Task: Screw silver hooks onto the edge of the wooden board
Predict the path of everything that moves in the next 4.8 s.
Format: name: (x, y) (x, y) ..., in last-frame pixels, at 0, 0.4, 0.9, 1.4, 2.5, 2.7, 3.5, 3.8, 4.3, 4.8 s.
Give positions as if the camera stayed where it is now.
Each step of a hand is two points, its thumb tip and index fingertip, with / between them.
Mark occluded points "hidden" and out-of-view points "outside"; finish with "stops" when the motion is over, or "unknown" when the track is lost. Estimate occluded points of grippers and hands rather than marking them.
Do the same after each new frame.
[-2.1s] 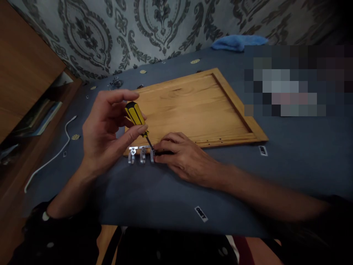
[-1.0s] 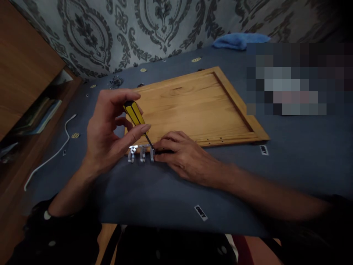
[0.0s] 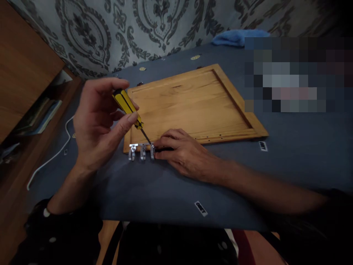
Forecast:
yellow and black screwdriver: (132, 115) (139, 118) (140, 120) (142, 121) (138, 119) (138, 121) (136, 118) (138, 119) (140, 120) (141, 122)
left hand: (146, 121)/(132, 84) (151, 134)/(140, 93) (157, 134)/(146, 93) (155, 130)/(147, 92) (155, 139)/(147, 93) (153, 136)/(144, 91) (147, 130)/(136, 91) (151, 126)/(145, 93) (155, 132)/(146, 95) (151, 141)/(144, 98)

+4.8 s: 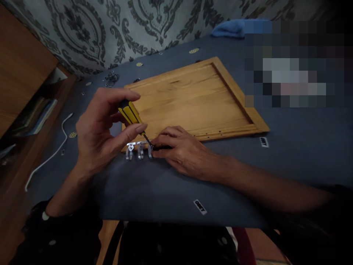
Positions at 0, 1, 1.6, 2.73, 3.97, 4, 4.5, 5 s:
yellow and black screwdriver: (135, 120) (131, 120) (97, 116) (123, 119) (133, 117) (133, 116) (129, 118) (118, 115)
left hand: (147, 139)/(137, 94) (142, 125)/(142, 93) (109, 112)/(95, 77) (120, 118)/(110, 96) (140, 125)/(141, 92) (140, 125)/(140, 93) (142, 132)/(130, 92) (128, 118)/(118, 86)

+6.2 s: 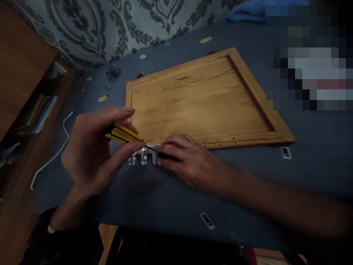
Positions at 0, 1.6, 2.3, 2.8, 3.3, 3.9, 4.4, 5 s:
yellow and black screwdriver: (130, 137) (118, 130) (128, 134) (130, 136) (125, 135) (130, 138) (133, 141) (130, 136)
left hand: (144, 144)/(129, 109) (127, 132)/(119, 104) (140, 141)/(129, 110) (142, 141)/(136, 113) (137, 141)/(126, 111) (141, 147)/(135, 116) (150, 153)/(143, 117) (145, 147)/(132, 114)

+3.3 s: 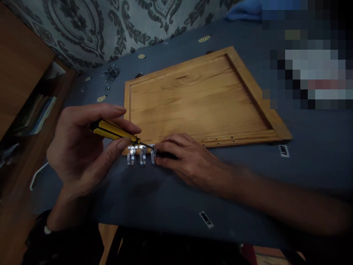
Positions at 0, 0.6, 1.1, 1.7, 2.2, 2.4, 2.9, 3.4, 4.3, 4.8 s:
yellow and black screwdriver: (121, 134) (127, 137) (129, 140) (126, 135) (126, 136) (126, 137) (148, 148) (148, 147) (135, 136) (137, 133)
left hand: (134, 141)/(122, 111) (138, 146)/(131, 115) (147, 152)/(139, 116) (142, 146)/(128, 113) unknown

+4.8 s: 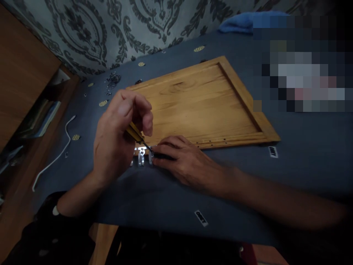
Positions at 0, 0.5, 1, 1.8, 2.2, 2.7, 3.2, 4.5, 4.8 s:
yellow and black screwdriver: (135, 133) (135, 125) (137, 129) (136, 133) (132, 133) (137, 138) (134, 137) (136, 137) (142, 140)
left hand: (134, 92)/(148, 110) (144, 83)/(149, 112) (129, 91)/(146, 103) (146, 102)/(153, 132) (129, 94)/(146, 112) (138, 94)/(146, 125) (130, 96)/(140, 124) (130, 95)/(147, 120) (141, 98)/(157, 119)

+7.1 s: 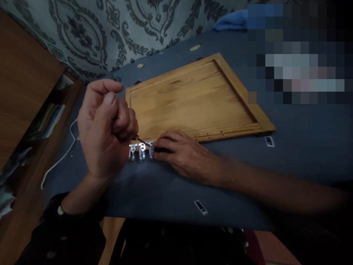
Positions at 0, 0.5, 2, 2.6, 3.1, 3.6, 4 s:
yellow and black screwdriver: (127, 131) (128, 131) (138, 123) (134, 126) (137, 125) (133, 125) (136, 122)
left hand: (115, 86)/(115, 94) (115, 87)/(123, 96) (144, 86)/(151, 84) (133, 74)/(145, 89) (143, 72)/(158, 95) (126, 65)/(145, 90) (138, 70)/(147, 92)

